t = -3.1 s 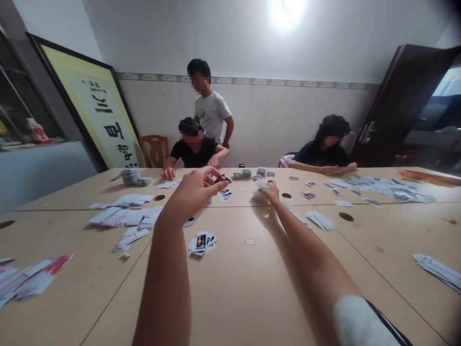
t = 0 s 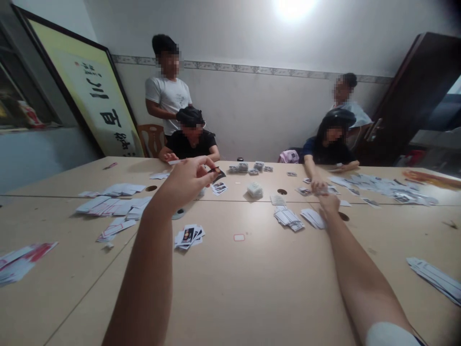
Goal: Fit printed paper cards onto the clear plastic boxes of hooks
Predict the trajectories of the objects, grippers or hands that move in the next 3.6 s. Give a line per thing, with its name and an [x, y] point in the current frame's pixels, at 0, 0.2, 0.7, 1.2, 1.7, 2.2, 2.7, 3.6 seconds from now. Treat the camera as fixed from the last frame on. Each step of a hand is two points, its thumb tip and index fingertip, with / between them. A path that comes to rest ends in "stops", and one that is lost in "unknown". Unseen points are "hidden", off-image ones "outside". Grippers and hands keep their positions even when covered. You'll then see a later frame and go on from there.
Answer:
black printed paper card: [218, 175] [222, 177] [224, 180] [230, 176] [230, 169] stops
small stack of clear plastic hook boxes: [324, 191] [325, 191] [334, 193] stops
left hand: [220, 176]/[216, 175] [222, 181]/[221, 178] [225, 185]/[229, 183] [224, 179]/[234, 170] [224, 167]/[220, 166] [230, 167]/[227, 169] [234, 164]/[227, 166] [226, 161]/[221, 163]
right hand: [317, 190]/[322, 188] [315, 165]/[316, 166] [219, 183]/[233, 182] [238, 174]/[240, 173] [237, 168]/[240, 166] [240, 169]/[243, 171] [237, 168]/[244, 168] [245, 164]/[246, 172]

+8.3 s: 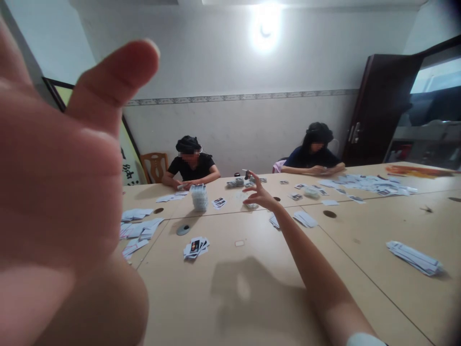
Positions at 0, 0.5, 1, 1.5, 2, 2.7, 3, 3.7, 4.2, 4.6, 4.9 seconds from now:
black printed paper card: [249, 176] [244, 162] [242, 157] [258, 159] [260, 152] [247, 160] [248, 158] [255, 165] [256, 162] [257, 162] [258, 159]
clear plastic box of hooks: hidden [231, 197] [218, 188] [235, 190] [239, 192] [235, 193] [231, 193] [226, 193] stops
right hand: [244, 203]/[250, 173] [241, 211]/[248, 155] [232, 211]/[251, 151] [236, 185]/[262, 160] [248, 195]/[266, 152] [244, 191]/[251, 161] [238, 191]/[254, 160] [238, 190]/[260, 161] [239, 192]/[260, 160] [239, 193]/[261, 160] [243, 193]/[264, 157]

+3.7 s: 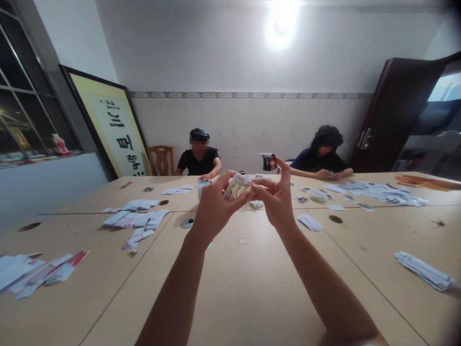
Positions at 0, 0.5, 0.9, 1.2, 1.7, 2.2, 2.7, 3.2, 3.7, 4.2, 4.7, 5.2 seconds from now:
black printed paper card: [269, 162] [270, 159] [272, 159] [274, 156] [272, 155] [272, 158] [273, 155] [272, 155] [292, 165] [282, 165] stops
left hand: [254, 192]/[246, 181] [254, 195]/[247, 184] [256, 196]/[248, 183] [254, 196]/[245, 186] [253, 196]/[245, 186] [256, 197]/[247, 187] [254, 197]/[246, 187] [250, 197]/[243, 186] [242, 188]/[245, 176] [244, 183]/[244, 174] stops
right hand: [251, 186]/[273, 159] [252, 188]/[273, 158] [252, 189]/[275, 157] [257, 189]/[278, 155] [256, 189]/[276, 155] [253, 189]/[276, 155] [253, 191]/[277, 154] [256, 190]/[278, 153] [263, 182]/[296, 161] [257, 182]/[284, 163] stops

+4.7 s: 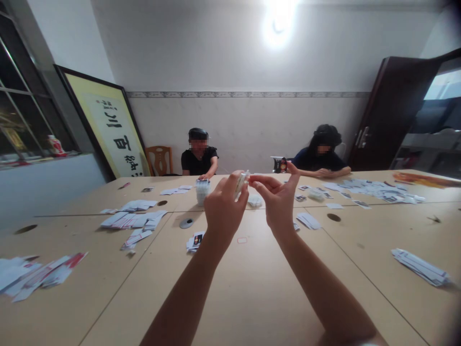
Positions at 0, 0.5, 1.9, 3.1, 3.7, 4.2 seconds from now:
black printed paper card: [280, 165] [280, 165] [281, 165] [282, 159] stops
right hand: [256, 182]/[282, 164] [257, 180]/[283, 164] [256, 181]/[282, 162] [258, 184]/[284, 155] stops

